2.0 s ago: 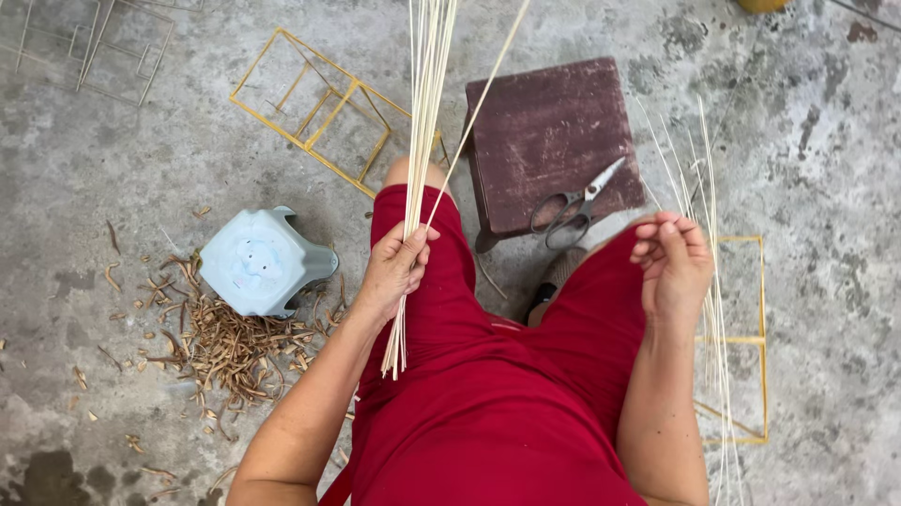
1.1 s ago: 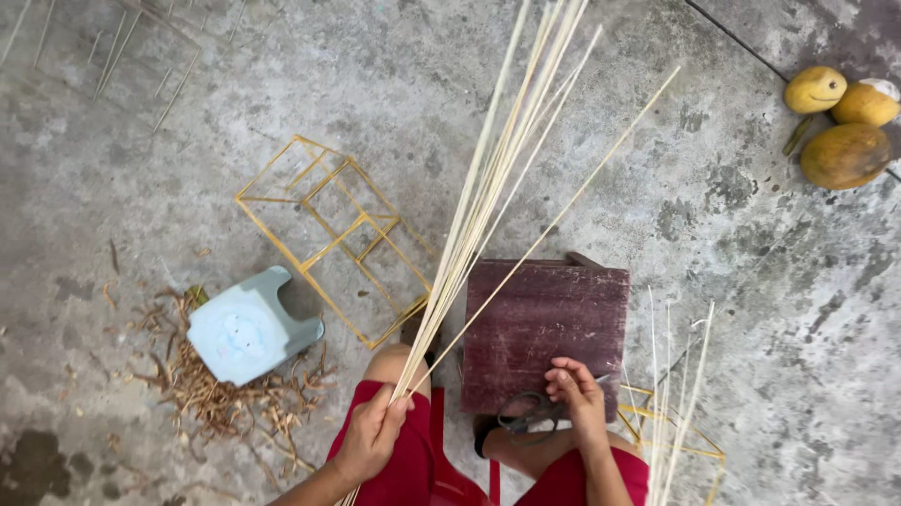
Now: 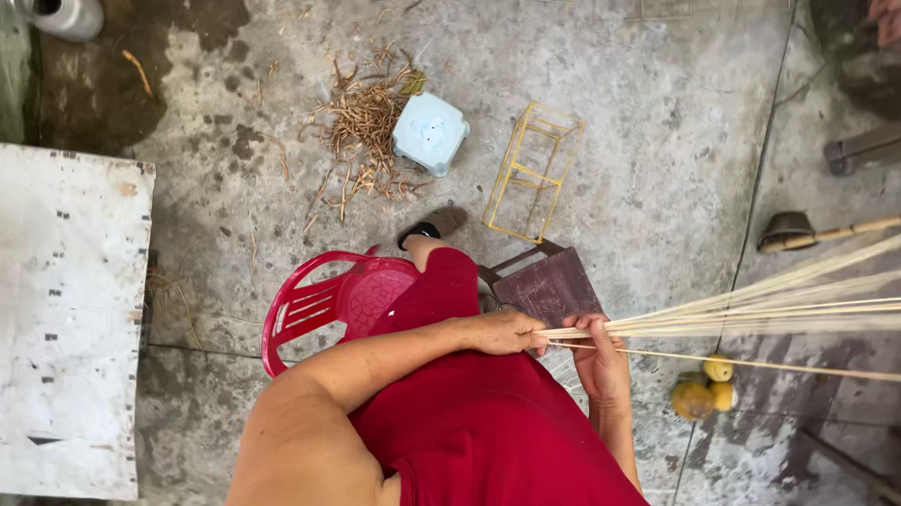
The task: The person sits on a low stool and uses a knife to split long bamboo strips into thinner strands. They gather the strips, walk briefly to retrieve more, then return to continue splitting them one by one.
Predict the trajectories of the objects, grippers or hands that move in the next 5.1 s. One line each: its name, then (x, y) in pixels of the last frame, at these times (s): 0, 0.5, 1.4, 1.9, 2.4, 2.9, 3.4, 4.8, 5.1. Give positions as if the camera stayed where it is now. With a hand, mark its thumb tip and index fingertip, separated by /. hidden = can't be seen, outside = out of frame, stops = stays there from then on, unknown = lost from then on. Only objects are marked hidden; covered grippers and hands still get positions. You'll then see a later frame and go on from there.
bundle of bamboo strips: (718, 316) (592, 133) outside outside outside outside outside outside outside
single bamboo strip: (732, 361) (617, 159) outside outside outside outside outside outside outside
left hand: (558, 342)/(550, 352) (436, 221)/(437, 233) (249, 90)/(258, 90) (229, 41)/(239, 57) outside outside outside outside outside
right hand: (598, 308)/(579, 313) (469, 162)/(457, 186) (230, 13)/(234, 19) outside outside outside outside outside outside

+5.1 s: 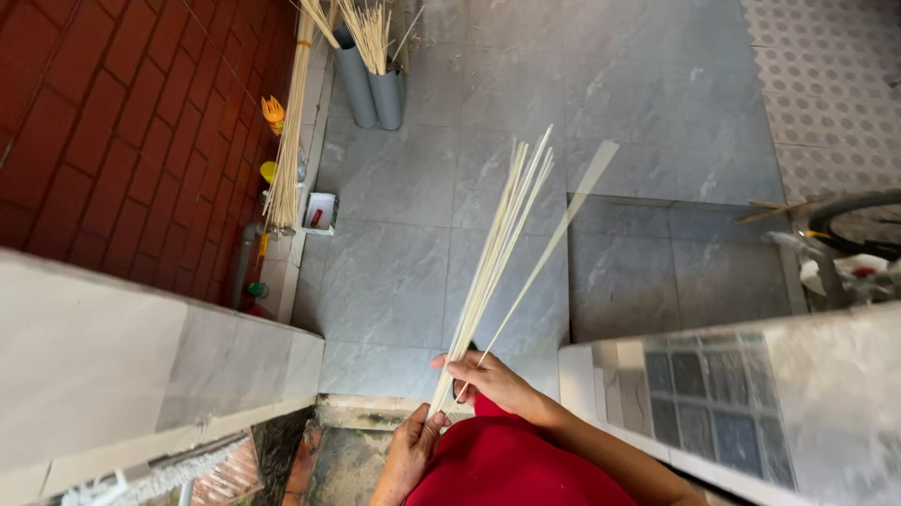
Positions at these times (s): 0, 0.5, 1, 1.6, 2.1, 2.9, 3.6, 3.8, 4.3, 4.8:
bundle of bamboo strips: (493, 267) (524, 144) (526, 58) outside outside outside outside outside outside outside
single bamboo strip: (532, 278) (565, 139) (561, 76) (570, 13) outside outside outside outside outside outside
left hand: (440, 415)/(446, 427) (461, 271)/(463, 288) (452, 157)/(459, 167) (443, 52)/(446, 61) outside outside outside outside outside outside
right hand: (452, 364)/(436, 368) (474, 222)/(459, 232) (504, 105)/(495, 127) outside outside outside outside outside outside outside

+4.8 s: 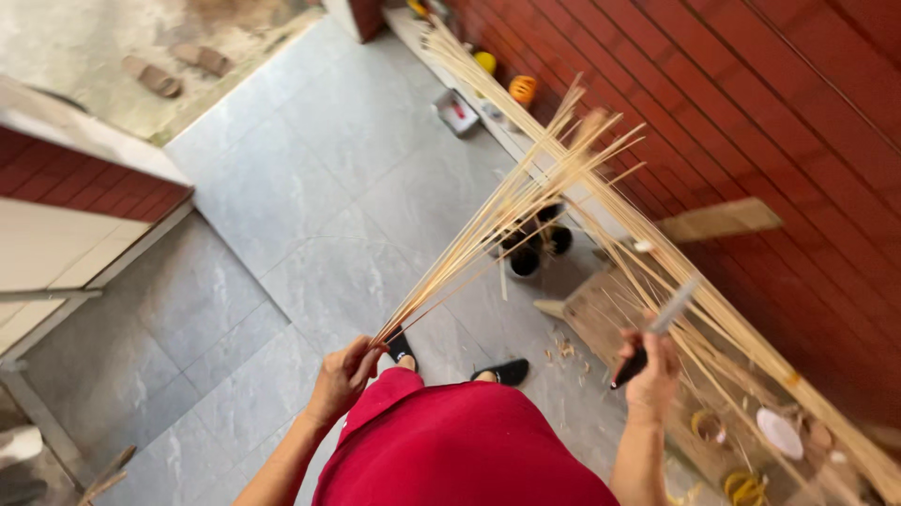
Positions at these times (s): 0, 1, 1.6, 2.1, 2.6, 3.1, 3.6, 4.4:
bundle of bamboo strips: (472, 239) (136, 25) outside outside outside outside outside outside
single bamboo strip: (493, 264) (184, 49) outside outside outside outside outside outside
black-handled knife: (652, 335) (312, 65) outside outside outside outside outside outside
left hand: (382, 345)/(387, 345) (173, 172)/(191, 183) (8, 20)/(34, 33) outside outside outside outside outside
right hand: (654, 324)/(647, 300) (229, 3)/(224, 16) outside outside outside outside outside outside

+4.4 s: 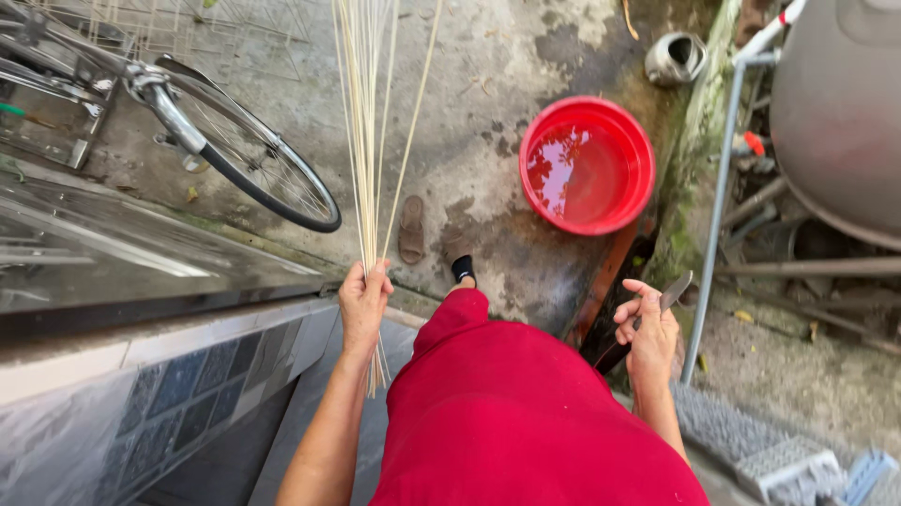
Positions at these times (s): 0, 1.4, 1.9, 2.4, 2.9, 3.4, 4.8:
bundle of bamboo strips: (365, 148) (254, 84) (323, 13) outside outside outside outside
single bamboo strip: (408, 141) (298, 54) outside outside outside outside outside
black-handled knife: (645, 318) (478, 105) (538, 92) (552, 37) outside outside outside
left hand: (384, 246)/(393, 245) (320, 187)/(327, 189) (353, 117)/(359, 122) (388, 38)/(395, 48) outside outside outside
right hand: (656, 272)/(626, 266) (430, 77)/(428, 82) (505, 56)/(504, 63) (525, 2)/(521, 10) outside outside outside

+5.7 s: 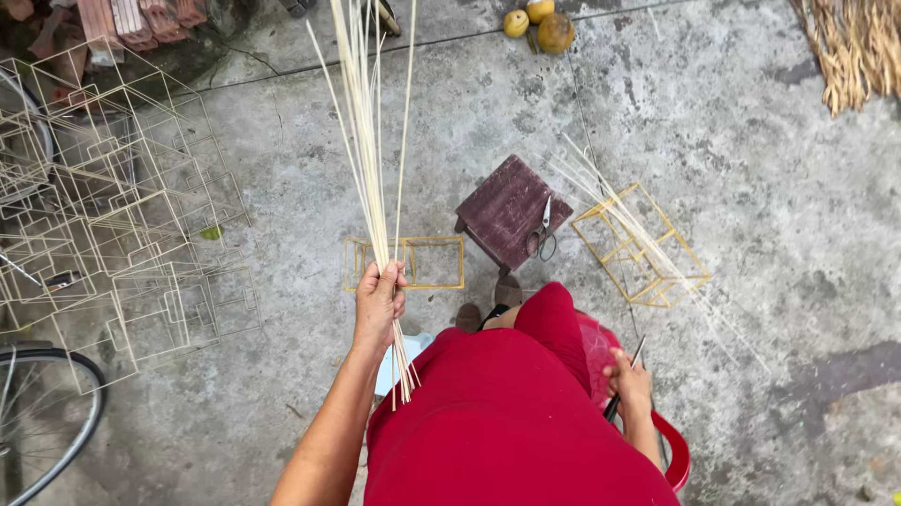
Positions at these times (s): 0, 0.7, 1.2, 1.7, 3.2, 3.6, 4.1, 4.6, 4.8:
bundle of bamboo strips: (367, 169) (406, 117) (451, 162) (429, 216) (567, 257) (575, 290) (575, 331) (587, 335) (587, 335)
single bamboo strip: (403, 148) (417, 106) (464, 159) (443, 218) (593, 247) (629, 275) (593, 274) (534, 307) (522, 317)
black-handled knife: (626, 377) (631, 247) (618, 216) (549, 215) (585, 284) (667, 276) (615, 281) (605, 275) (624, 265)
left hand: (393, 250)/(405, 255) (429, 204)/(438, 208) (475, 230)/(485, 235) (447, 255)/(455, 260) (543, 312)/(546, 318) (522, 330)/(518, 337) (536, 354)/(520, 334) (467, 353)/(469, 343) (441, 368)/(439, 359)
right hand: (610, 325)/(601, 325) (593, 215)/(585, 227) (578, 190)/(571, 200) (519, 193)/(509, 207) (563, 271)/(554, 270) (664, 251)/(655, 259) (609, 258)/(597, 266) (592, 257)/(580, 260) (616, 248)/(604, 251)

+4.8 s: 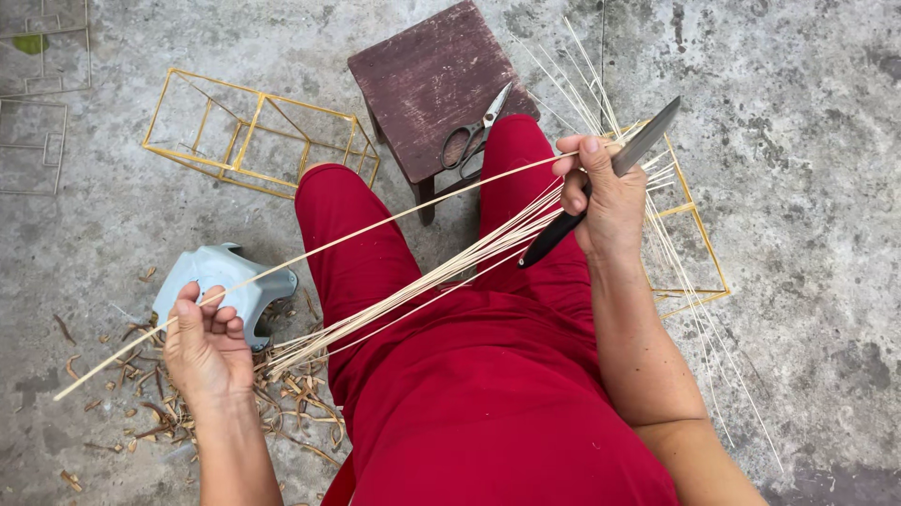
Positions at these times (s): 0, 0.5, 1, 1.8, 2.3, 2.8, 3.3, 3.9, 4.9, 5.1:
single bamboo strip: (366, 231) (401, 237) (436, 190) (441, 211) (441, 212) (445, 211) (447, 217) (448, 217) (455, 220) (453, 229)
black-handled knife: (598, 183) (521, 204) (498, 236) (484, 289) (483, 290) (484, 291) (486, 294) stops
left hand: (173, 285)/(191, 272) (355, 297)/(345, 245) (421, 225)/(426, 187) (434, 242)/(431, 200) (441, 238)/(432, 201) (439, 233)/(432, 195) (453, 235)/(440, 201) (453, 233)/(440, 199) (457, 236)/(444, 205) (450, 236)/(445, 213)
right hand: (592, 137)/(568, 145) (479, 190)/(460, 198) (527, 205)/(444, 159) (492, 253)/(457, 207) (491, 252)/(457, 209) (485, 257)/(461, 206) (492, 258)/(461, 213) (494, 259)/(462, 213) (494, 259)/(469, 209) (496, 263)/(467, 220)

